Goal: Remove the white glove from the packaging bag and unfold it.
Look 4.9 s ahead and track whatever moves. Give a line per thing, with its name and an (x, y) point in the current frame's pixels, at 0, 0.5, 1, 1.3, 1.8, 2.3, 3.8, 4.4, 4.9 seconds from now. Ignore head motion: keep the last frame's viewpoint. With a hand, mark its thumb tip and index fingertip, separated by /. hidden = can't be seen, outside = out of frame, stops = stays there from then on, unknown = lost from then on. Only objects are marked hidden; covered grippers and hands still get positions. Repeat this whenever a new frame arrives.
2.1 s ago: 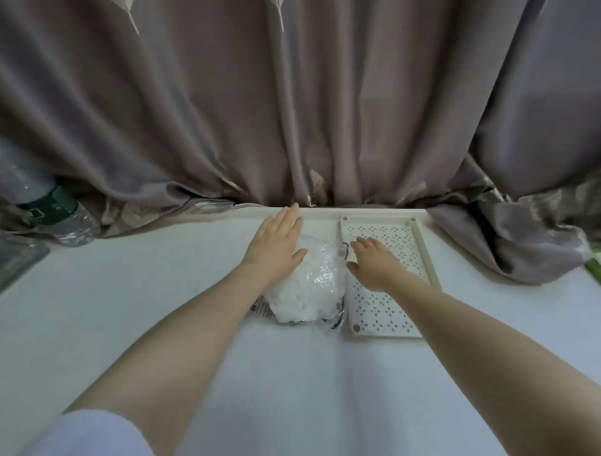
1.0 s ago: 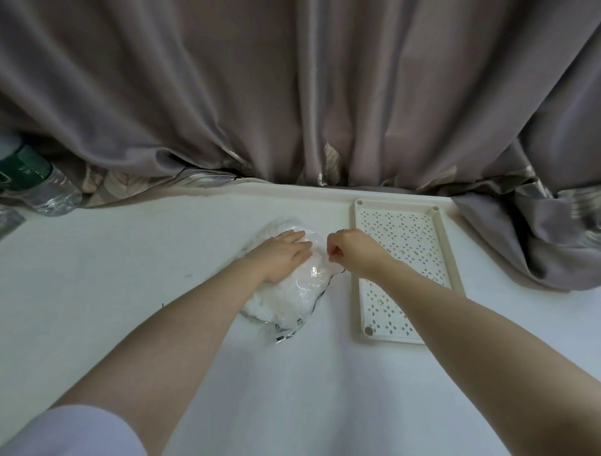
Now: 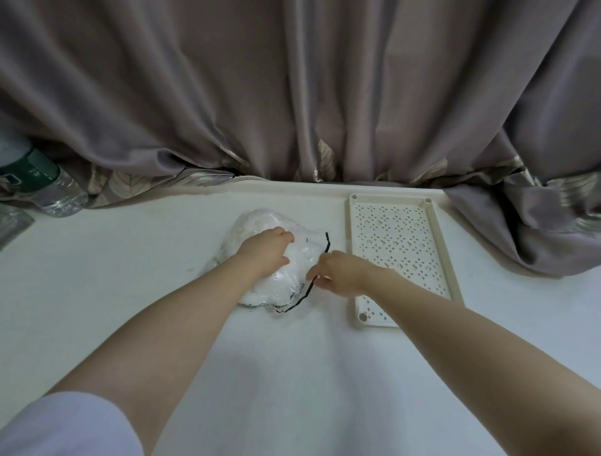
clear plastic bag of gloves: (277, 268) (279, 268) (273, 272) (257, 270) (221, 261) (226, 258) stops
white glove: hidden hidden (313, 239) (334, 255) (318, 256) (362, 243) (410, 277) (391, 267) (394, 255)
left hand: (286, 254)/(291, 234) (290, 226)/(288, 229) (268, 231)/(278, 218) (313, 265)/(306, 259) (256, 258)/(252, 244) (337, 264)/(334, 263) (396, 248)/(399, 233) (372, 253)/(380, 219) (398, 304)/(370, 244)
right hand: (314, 279)/(309, 278) (323, 252)/(318, 245) (310, 238)/(319, 240) (334, 216)/(336, 223) (332, 247)/(330, 236) (390, 221)/(385, 217) (424, 252)/(404, 222) (411, 246)/(404, 226) (396, 287)/(408, 239)

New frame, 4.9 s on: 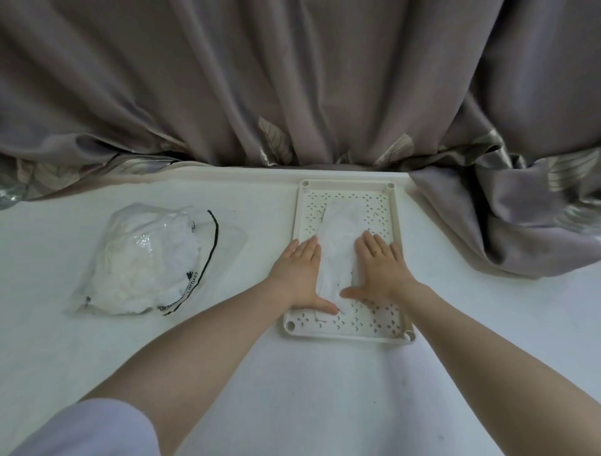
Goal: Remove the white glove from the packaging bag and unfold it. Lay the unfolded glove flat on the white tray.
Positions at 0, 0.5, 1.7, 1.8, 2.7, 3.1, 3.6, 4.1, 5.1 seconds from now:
clear plastic bag of gloves: (148, 260) (148, 260) (135, 256) (145, 257) stops
white glove: (338, 252) (323, 238) (323, 238) (323, 238) (323, 238) (323, 238) (323, 238) (323, 238) hidden
white glove: hidden hidden (223, 254) (219, 263) (310, 289) (347, 277) (341, 270) (338, 281) (337, 256)
left hand: (338, 308)/(317, 238) (259, 253)/(265, 236) (183, 257)/(193, 236) (208, 270)/(215, 233) (284, 248)/(295, 240) (313, 249)/(309, 245) (335, 242)/(350, 238) (323, 277)/(329, 271) (306, 255)/(318, 260)
right hand: (340, 288)/(361, 232) (290, 252)/(276, 242) (232, 225)/(222, 228) (232, 232)/(218, 235) (309, 246)/(296, 249) (362, 239)/(344, 242) (361, 229)/(357, 226) (342, 226)/(340, 231) (355, 227)/(352, 201)

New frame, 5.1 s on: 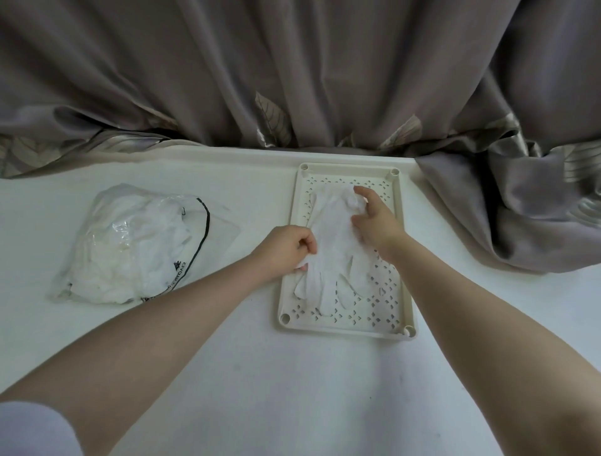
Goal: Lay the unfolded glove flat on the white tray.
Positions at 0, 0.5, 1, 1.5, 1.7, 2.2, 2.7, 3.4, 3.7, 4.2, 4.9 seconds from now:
clear plastic bag of gloves: (133, 244) (133, 244) (133, 244) (126, 242) (130, 243) (136, 241) (126, 243) (124, 239) (138, 240) (111, 241) (124, 244)
white glove: hidden hidden hidden hidden hidden (154, 259) (188, 257) (190, 246) (189, 255) (176, 264) (160, 268)
left hand: (304, 245)/(317, 250) (325, 269)/(315, 244) (278, 244)/(289, 232) (142, 249)/(154, 210) (132, 252)/(145, 205) (162, 258)/(162, 248) (147, 245)/(153, 250) (163, 272)/(146, 279) (149, 260)/(149, 267) (170, 251)/(177, 226) (146, 245)/(161, 225)
right hand: (356, 216)/(354, 187) (348, 249)/(365, 224) (292, 236)/(294, 220) (160, 253)/(151, 239) (142, 270)/(153, 252) (165, 237)/(163, 243) (219, 236)/(217, 242) (220, 219)/(202, 216) (219, 205)/(210, 219) (177, 226)/(164, 222) (167, 251)/(156, 239)

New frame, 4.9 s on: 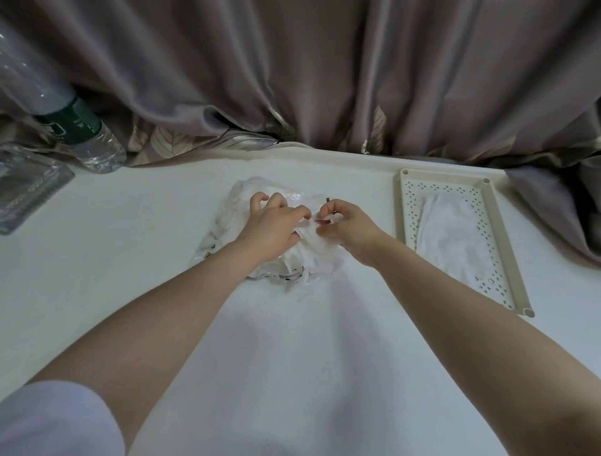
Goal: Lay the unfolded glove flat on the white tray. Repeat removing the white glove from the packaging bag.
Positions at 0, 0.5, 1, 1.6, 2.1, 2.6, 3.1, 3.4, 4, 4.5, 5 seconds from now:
white glove: (317, 246) (318, 248) (378, 225) (471, 243) (519, 256) (522, 255) (471, 255) (460, 249) (455, 246) (461, 252) (464, 252)
left hand: (298, 227)/(309, 211) (292, 237)/(283, 234) (315, 239)/(319, 214) (454, 219)/(455, 219) (482, 204)/(465, 191) (492, 241)/(501, 246) (430, 248)/(436, 245) (418, 239)/(434, 243) (414, 233)/(415, 228) (441, 247)/(431, 239) (439, 257)/(428, 233)
right hand: (320, 233)/(321, 221) (334, 230)/(339, 234) (398, 212)/(398, 212) (500, 204)/(458, 218) (511, 228)/(499, 221) (538, 204)/(498, 215) (478, 213)/(467, 205) (469, 217)/(464, 178) (477, 215)/(466, 206) (439, 227)/(452, 241) (444, 207)/(441, 197)

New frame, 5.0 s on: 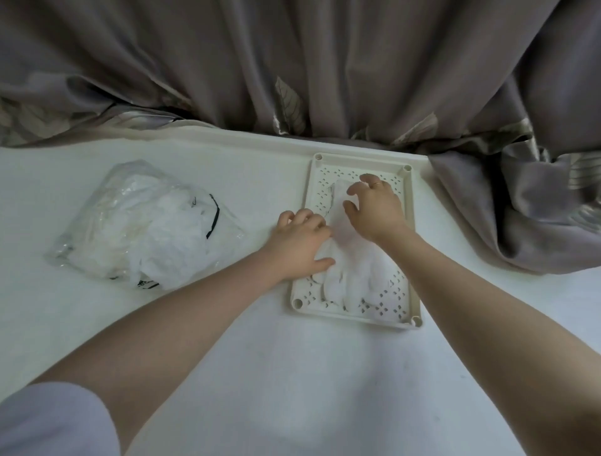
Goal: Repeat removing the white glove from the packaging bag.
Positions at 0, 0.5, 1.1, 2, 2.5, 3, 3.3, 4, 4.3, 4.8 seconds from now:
clear plastic bag of gloves: (143, 226) (132, 225) (129, 223) (110, 227) (128, 227) (137, 224) stops
white glove: hidden hidden (103, 247) (90, 281) (121, 271) (241, 345) (322, 332) (422, 382) (376, 305) (354, 244)
left hand: (333, 257)/(330, 229) (181, 246)/(189, 229) (163, 248)/(170, 239) (189, 219)/(191, 208) (149, 253)/(167, 251) (291, 229)/(304, 240) (313, 223)/(320, 241) (355, 215)/(386, 223) (340, 194)/(355, 224) (317, 222)/(318, 215)
right hand: (346, 199)/(350, 187) (211, 249)/(205, 245) (210, 215)/(201, 218) (189, 235)/(176, 231) (253, 178)/(250, 172) (325, 193)/(327, 209) (388, 183)/(371, 196) (392, 210)/(380, 207) (363, 226)/(356, 218) (373, 195)/(383, 178)

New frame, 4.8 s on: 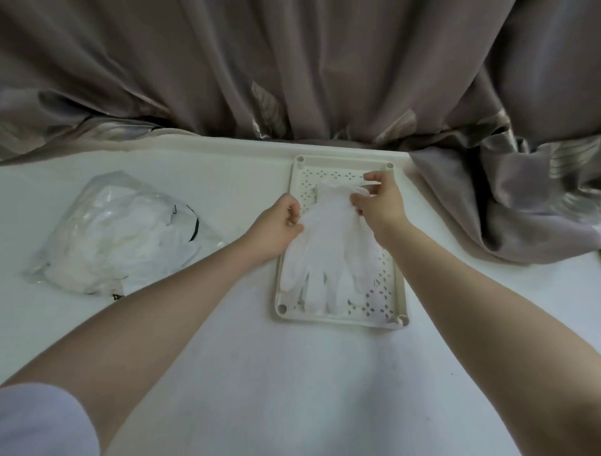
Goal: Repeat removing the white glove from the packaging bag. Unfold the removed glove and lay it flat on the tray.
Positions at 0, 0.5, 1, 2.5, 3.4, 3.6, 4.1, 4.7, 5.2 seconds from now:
white glove: (331, 246) (336, 244) (330, 244) (330, 301) (330, 301) (330, 301) (330, 301) hidden hidden
white glove: hidden hidden hidden (150, 251) (242, 272) (262, 269) (311, 265) (322, 292) (335, 256)
left hand: (299, 225)/(300, 218) (320, 238)/(319, 212) (314, 281)/(299, 239) (158, 263)/(164, 238) (191, 186)/(200, 202) (226, 196)/(231, 185) (283, 249)/(281, 249) (311, 217)/(314, 230) (313, 217)/(322, 220)
right hand: (355, 195)/(364, 177) (354, 212)/(371, 186) (317, 285)/(338, 220) (172, 192)/(177, 211) (217, 248)/(222, 236) (255, 245)/(252, 232) (351, 260)/(359, 225) (325, 256)/(341, 266) (346, 223)/(355, 200)

